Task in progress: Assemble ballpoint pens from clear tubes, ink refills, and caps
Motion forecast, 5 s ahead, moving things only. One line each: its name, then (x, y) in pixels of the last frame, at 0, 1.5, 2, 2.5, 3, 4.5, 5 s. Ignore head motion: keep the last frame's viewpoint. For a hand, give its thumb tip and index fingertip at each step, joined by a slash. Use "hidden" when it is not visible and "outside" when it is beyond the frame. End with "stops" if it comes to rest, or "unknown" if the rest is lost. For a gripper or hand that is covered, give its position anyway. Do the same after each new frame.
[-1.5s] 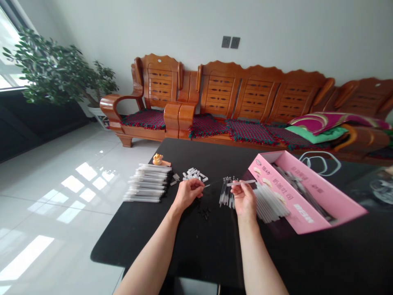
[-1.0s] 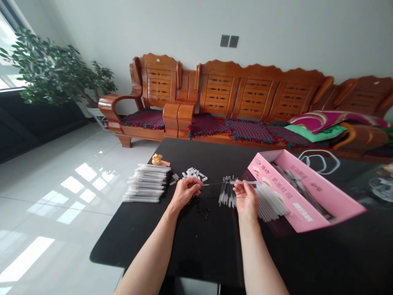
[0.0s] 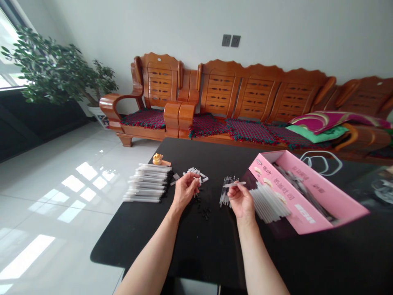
clear pen tube: (235, 184) (224, 185) stops
left hand: (200, 180)/(200, 179) (211, 189)/(209, 188) (212, 190)/(207, 189) (210, 186)/(207, 193) (210, 187)/(208, 193) (211, 187)/(208, 182) (209, 185)/(208, 183)
right hand: (237, 184)/(236, 183) (226, 185)/(225, 184) stops

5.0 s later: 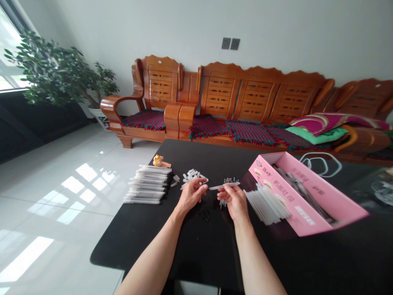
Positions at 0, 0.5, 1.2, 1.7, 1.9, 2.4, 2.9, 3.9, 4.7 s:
translucent pen cap: hidden hidden hidden hidden hidden (192, 186) (200, 186) (212, 191) (213, 189)
left hand: (209, 187)/(208, 185) (190, 180)/(192, 177) (185, 184)/(186, 185) (188, 185)/(189, 186) (189, 184)/(190, 186) (193, 188)/(194, 187) (202, 184)/(200, 182) (212, 193)/(214, 195) (212, 189)/(216, 187)

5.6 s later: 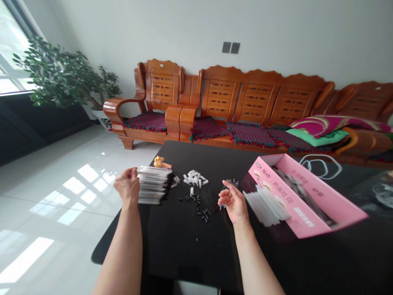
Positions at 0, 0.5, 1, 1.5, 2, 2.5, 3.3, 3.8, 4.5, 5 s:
clear pen tube: hidden hidden hidden (248, 202) (247, 203) (235, 184) (238, 187) (256, 191) (234, 186) (235, 186)
bunch of ink refills: (229, 193) (229, 193) (229, 193) (229, 193) (229, 193) (229, 193) (229, 193) (230, 192) (219, 190) (217, 191)
left hand: (135, 168)/(136, 170) (183, 174)/(186, 171) (181, 183)/(182, 178) (186, 186)/(188, 183) (188, 184)/(189, 184) (194, 190)/(193, 189) (194, 185)/(194, 183) (235, 220)/(240, 207) (213, 199)/(216, 194) (209, 196)/(208, 198)

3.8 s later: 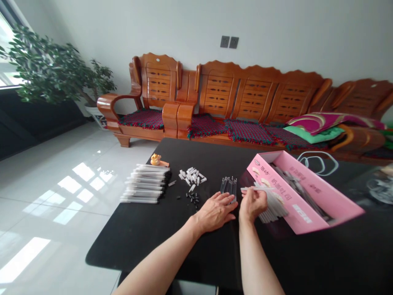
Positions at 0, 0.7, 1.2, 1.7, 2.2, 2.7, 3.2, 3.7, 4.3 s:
clear pen tube: (254, 188) (232, 184) (234, 183) (245, 184) (245, 184) (234, 183) (237, 185) (237, 185) (226, 185)
bunch of ink refills: (228, 189) (217, 188) stops
left hand: (234, 217)/(238, 205) (212, 197)/(215, 192) (207, 194)/(206, 196) (199, 185)/(201, 188) (200, 186)/(202, 190) (207, 189)/(209, 192) (208, 200)/(211, 200) (209, 206)/(211, 207) (211, 191)/(209, 191)
right hand: (249, 189)/(250, 188) (227, 185)/(228, 186) (227, 184)/(229, 185) (241, 183)/(242, 182) (241, 183)/(241, 181) (227, 184)/(227, 183) (236, 186)/(234, 183) (235, 185)/(233, 183) (221, 187)/(221, 186)

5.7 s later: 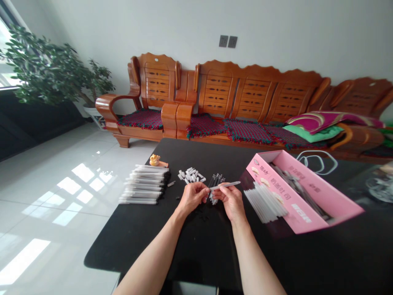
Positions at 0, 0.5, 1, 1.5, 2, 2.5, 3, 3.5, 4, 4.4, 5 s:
translucent pen cap: hidden hidden hidden hidden hidden hidden hidden hidden (183, 179) (182, 183) (202, 186)
left hand: (211, 189)/(208, 195) (210, 190)/(209, 193) (210, 189)/(208, 196) (211, 191)/(208, 195) (211, 191)/(209, 190) (211, 191)/(209, 188) (215, 195)/(212, 195) (176, 181)/(177, 178) (181, 183)/(184, 179) (183, 184)/(184, 185) (201, 187)/(203, 186)
right hand: (221, 186)/(221, 185) (221, 186)/(221, 185) (221, 186)/(221, 185) (221, 186)/(221, 185) (221, 186)/(221, 185) (221, 186)/(221, 185) (222, 186)/(220, 186) (225, 186)/(223, 176) (226, 188)/(225, 182) (231, 184)/(225, 182) (224, 185)/(221, 184)

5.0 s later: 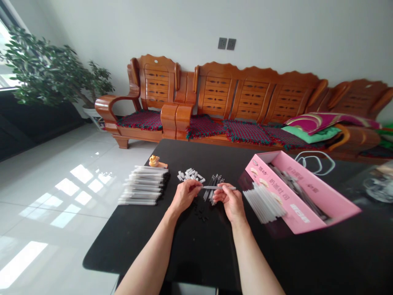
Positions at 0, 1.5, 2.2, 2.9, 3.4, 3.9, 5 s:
clear pen tube: (219, 188) (222, 189) (155, 169) hidden hidden hidden hidden
translucent pen cap: (201, 187) (210, 192) hidden hidden hidden hidden hidden
left hand: (200, 188)/(202, 187) (211, 193)/(213, 195) (139, 168)/(141, 169) (127, 176)/(122, 176) (148, 173)/(149, 171) (191, 185)/(193, 187) (196, 190)/(196, 189)
right hand: (224, 185)/(220, 185) (227, 185)/(223, 187) (230, 184)/(224, 181) (230, 184)/(224, 181) (229, 185)/(224, 181) (228, 186)/(225, 183) (228, 183)/(228, 185)

